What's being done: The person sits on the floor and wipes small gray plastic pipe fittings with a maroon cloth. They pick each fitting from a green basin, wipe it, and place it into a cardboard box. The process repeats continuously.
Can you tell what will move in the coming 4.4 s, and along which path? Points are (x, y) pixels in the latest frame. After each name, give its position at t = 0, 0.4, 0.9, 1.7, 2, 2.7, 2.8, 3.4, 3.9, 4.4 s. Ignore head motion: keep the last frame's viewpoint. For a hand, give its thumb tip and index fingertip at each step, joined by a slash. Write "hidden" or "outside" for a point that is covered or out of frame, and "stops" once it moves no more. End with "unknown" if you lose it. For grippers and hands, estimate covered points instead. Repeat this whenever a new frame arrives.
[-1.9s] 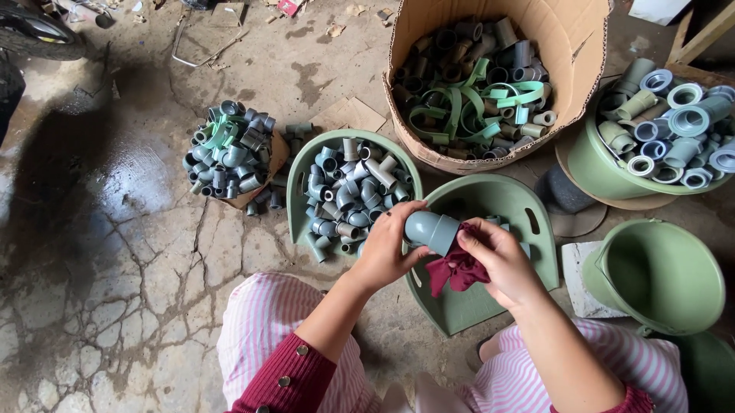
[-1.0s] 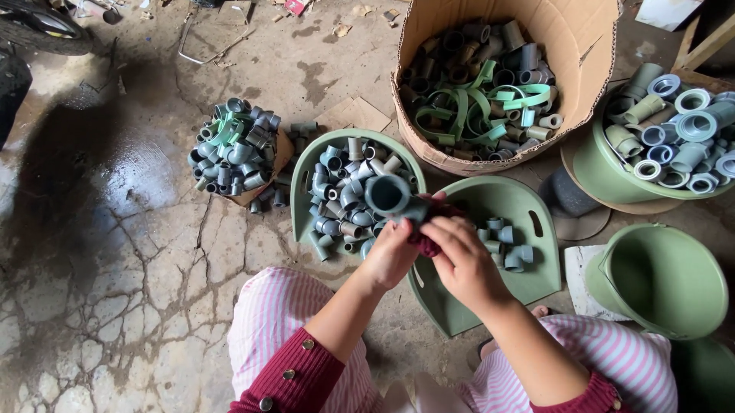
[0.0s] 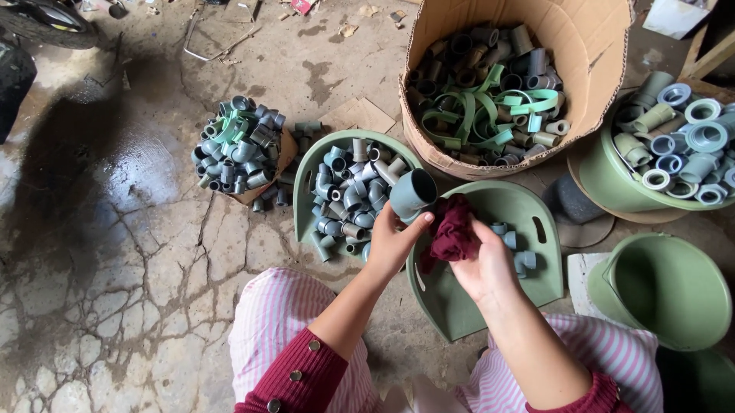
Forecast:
maroon cloth: (452, 232) (414, 220) (438, 217) (463, 244) (417, 249) (446, 250) (452, 253) (488, 285) (476, 251) (446, 174)
large gray pipe elbow: (412, 195) (398, 220) (434, 253) (419, 219) (423, 237) (428, 268) (428, 264) (474, 285) (486, 210) (486, 210)
left hand: (432, 217)/(413, 198) (416, 239)/(398, 217) (424, 262)/(420, 237) (419, 242)/(392, 206) (422, 254)/(406, 223) (410, 276)/(419, 246) (406, 267)/(414, 239) (426, 251)/(414, 207) (430, 248)/(418, 209) (439, 212)/(427, 166)
right hand: (465, 211)/(457, 207) (411, 254)/(398, 222) (433, 220)/(431, 218) (474, 216)/(459, 226) (420, 270)/(420, 240) (428, 245)/(428, 247) (433, 247)/(434, 238) (475, 282)/(488, 288) (481, 242)/(485, 242) (443, 169)/(452, 138)

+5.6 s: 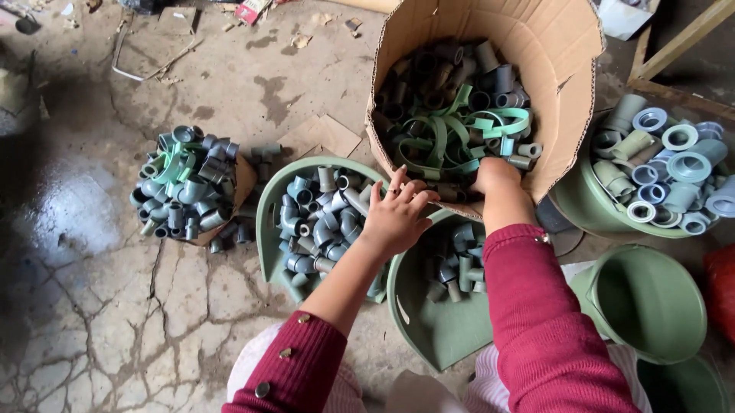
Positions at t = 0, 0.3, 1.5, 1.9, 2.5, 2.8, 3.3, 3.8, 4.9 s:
maroon cloth: hidden hidden (486, 163) (483, 269) (481, 300) (497, 304) (551, 274) (484, 292) (507, 282)
straight gray pipe adapter: hidden hidden (482, 135) (457, 231) (452, 271) (475, 276) (464, 241) hidden (465, 276)
left hand: (429, 225)/(431, 200) (428, 231)/(432, 201) (430, 228)/(429, 195) (438, 207)/(456, 183) (434, 221)/(436, 260) (454, 251)/(468, 253) (441, 229)/(473, 240) (446, 245)/(456, 238) (445, 238)/(469, 262)
right hand: (476, 186)/(485, 176) (482, 185)/(488, 179) (482, 141)/(492, 134) (479, 247)/(470, 226) (486, 305)/(480, 287) (512, 272)/(503, 280) (580, 258)/(579, 251) (460, 285)/(473, 270) (486, 265)/(496, 266)

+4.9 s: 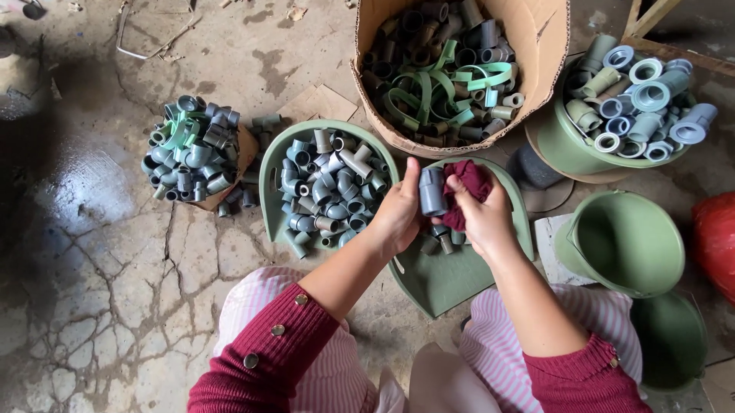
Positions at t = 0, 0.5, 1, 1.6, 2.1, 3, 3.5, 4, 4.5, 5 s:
maroon cloth: (466, 189) (436, 218) (470, 197) (469, 196) (492, 193) (437, 228) (475, 187) (462, 203) (461, 209) (501, 181)
straight gray pipe adapter: (433, 192) (436, 195) (439, 199) (442, 207) (471, 214) (420, 204) (426, 190) (427, 189) (423, 219) (449, 225)
left hand: (416, 160)/(441, 186) (418, 166)/(448, 205) (446, 197)/(449, 208) (446, 220)/(442, 191) (456, 227)/(462, 198) (409, 171)/(418, 197) (427, 188)/(438, 208) (410, 168)/(421, 187) (420, 199)/(421, 220) (440, 222)/(453, 235)
right hand: (447, 174)/(458, 177) (418, 232)/(419, 167) (463, 188)/(470, 176) (462, 182)/(468, 198) (494, 172)/(488, 182) (438, 244)/(439, 199) (453, 179)/(462, 175) (440, 210)/(451, 197) (450, 221)/(448, 182) (506, 191)/(507, 158)

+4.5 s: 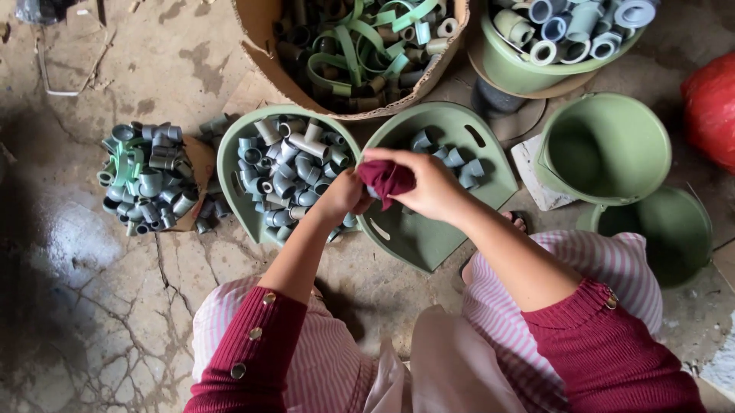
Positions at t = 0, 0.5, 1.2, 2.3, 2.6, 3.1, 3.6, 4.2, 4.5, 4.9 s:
maroon cloth: (386, 179) (425, 133) (477, 89) (393, 153) (398, 168) (403, 171) (415, 167) (429, 87) (408, 93) (311, 206)
straight gray pipe adapter: (372, 189) (407, 185) hidden hidden hidden hidden hidden hidden hidden hidden
blue-gray threaded pipe elbow: hidden hidden hidden hidden hidden hidden hidden (352, 48) (373, 105) (301, 158)
green plastic pipe clamp: (327, 72) (327, 72) (327, 72) (353, 24) stops
left hand: (363, 169)/(371, 191) (398, 184)/(414, 195) (382, 195)/(393, 193) (335, 34)/(343, 33) (320, 67)/(312, 63) (336, 80)/(311, 57) (324, 76)/(306, 51) (341, 42)/(343, 58) (356, 96)/(381, 92) (275, 176)/(297, 172)
right hand: (379, 194)/(362, 154) (436, 142)/(423, 106) (478, 108)/(480, 70) (415, 163)/(394, 138) (427, 176)/(400, 152) (430, 182)/(404, 151) (436, 185)/(417, 153) (415, 101)/(432, 71) (396, 94)/(415, 51) (308, 252)/(283, 216)

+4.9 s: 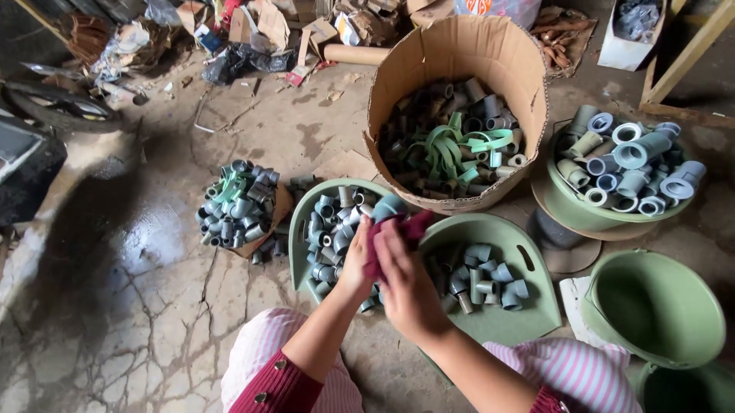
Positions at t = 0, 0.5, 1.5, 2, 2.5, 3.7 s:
maroon cloth: (396, 239) (424, 227) (403, 265) (407, 258) (407, 246) (429, 240)
blue-gray threaded pipe elbow: (388, 211) (409, 270) (374, 275) (383, 271) (383, 264) (387, 259)
left hand: (365, 217)/(380, 221) (375, 232)/(416, 254) (360, 228)/(395, 272) (365, 228)/(395, 264) (357, 224)/(399, 260) (357, 225)/(403, 258)
right hand: (379, 275)/(377, 237) (413, 221)/(420, 221) (387, 286)/(389, 238) (404, 262)/(395, 235) (401, 265)/(399, 221) (429, 237)/(423, 234)

